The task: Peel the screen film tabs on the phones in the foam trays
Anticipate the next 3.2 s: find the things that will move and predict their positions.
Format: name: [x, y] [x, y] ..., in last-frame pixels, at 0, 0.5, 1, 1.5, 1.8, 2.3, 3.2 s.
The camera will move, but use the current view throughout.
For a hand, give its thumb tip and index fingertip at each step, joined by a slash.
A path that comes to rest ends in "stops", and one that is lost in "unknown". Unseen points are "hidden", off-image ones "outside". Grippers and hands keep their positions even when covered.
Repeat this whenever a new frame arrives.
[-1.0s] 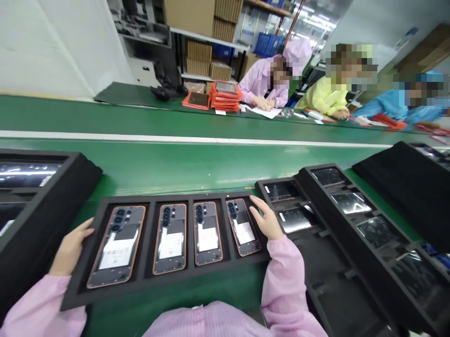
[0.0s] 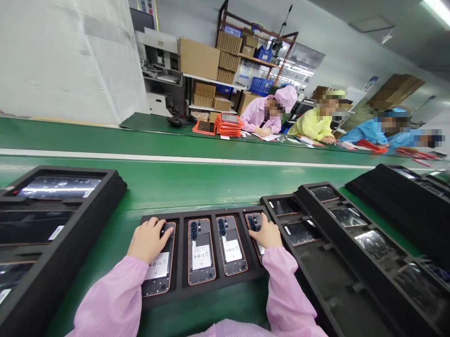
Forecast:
orange-framed phone: [159, 260] [155, 261] [157, 257] [195, 254] [201, 252] [202, 252] [192, 260]
orange-framed phone: [201, 250] [201, 250] [201, 250] [201, 250] [201, 250] [204, 255] [186, 264]
orange-framed phone: [231, 244] [231, 244] [231, 244] [231, 244] [231, 244] [233, 245] [201, 253]
orange-framed phone: [259, 236] [237, 247] [226, 242] [228, 242] [232, 242] [239, 237] [209, 251]
left hand: [169, 228]/[165, 223] [166, 221]/[162, 224] [175, 222]/[168, 225] [210, 213]/[201, 223] [208, 214]/[202, 219] [211, 225]/[202, 219] [202, 212]/[201, 219]
right hand: [253, 231]/[263, 214] [233, 233]/[242, 213] [222, 233]/[233, 214] [222, 232]/[235, 210] [221, 233]/[235, 209] [224, 232]/[243, 204] [195, 241]/[217, 209]

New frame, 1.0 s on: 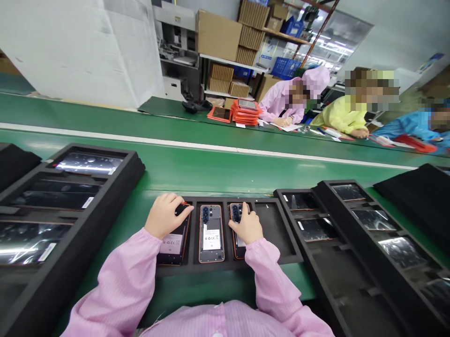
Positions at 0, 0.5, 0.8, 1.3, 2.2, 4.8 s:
orange-framed phone: [175, 234] [209, 236] [214, 236] [215, 235] [207, 241] [211, 223]
orange-framed phone: [212, 232] [212, 232] [212, 232] [217, 239] [202, 244] [206, 224]
orange-framed phone: [237, 238] [237, 238] [237, 238] [243, 234] [213, 235] [215, 223]
orange-framed phone: [240, 229] [243, 229] [246, 230] [256, 226] [226, 235] [223, 223]
left hand: [190, 205]/[183, 207] [223, 201]/[214, 210] [221, 202]/[214, 206] [223, 213]/[214, 206] [216, 199]/[214, 206] [224, 250]/[209, 195]
right hand: [233, 221]/[245, 204] [233, 220]/[248, 200] [232, 221]/[248, 200] [235, 220]/[258, 195] [207, 225]/[230, 197] [222, 228]/[220, 219]

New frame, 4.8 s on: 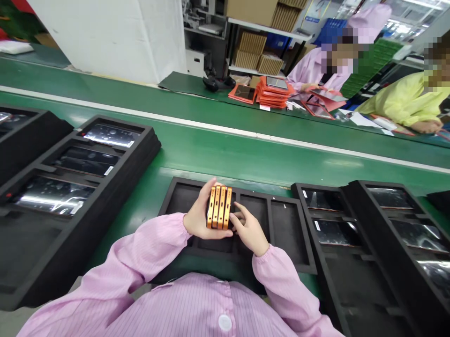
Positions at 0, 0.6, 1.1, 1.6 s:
orange-framed phone: [217, 207] [219, 204] [221, 220] [223, 221]
orange-framed phone: [211, 207] [215, 204] [218, 222] [218, 223]
orange-framed phone: [222, 208] [225, 204] [228, 223] [229, 224]
orange-framed phone: [228, 208] [229, 204] [231, 220] [232, 222]
left hand: [228, 235]/[218, 178] [225, 230]/[212, 175] [225, 256]/[219, 188] [226, 252]/[226, 196]
right hand: [229, 214]/[229, 204] [217, 226]/[221, 187] unknown

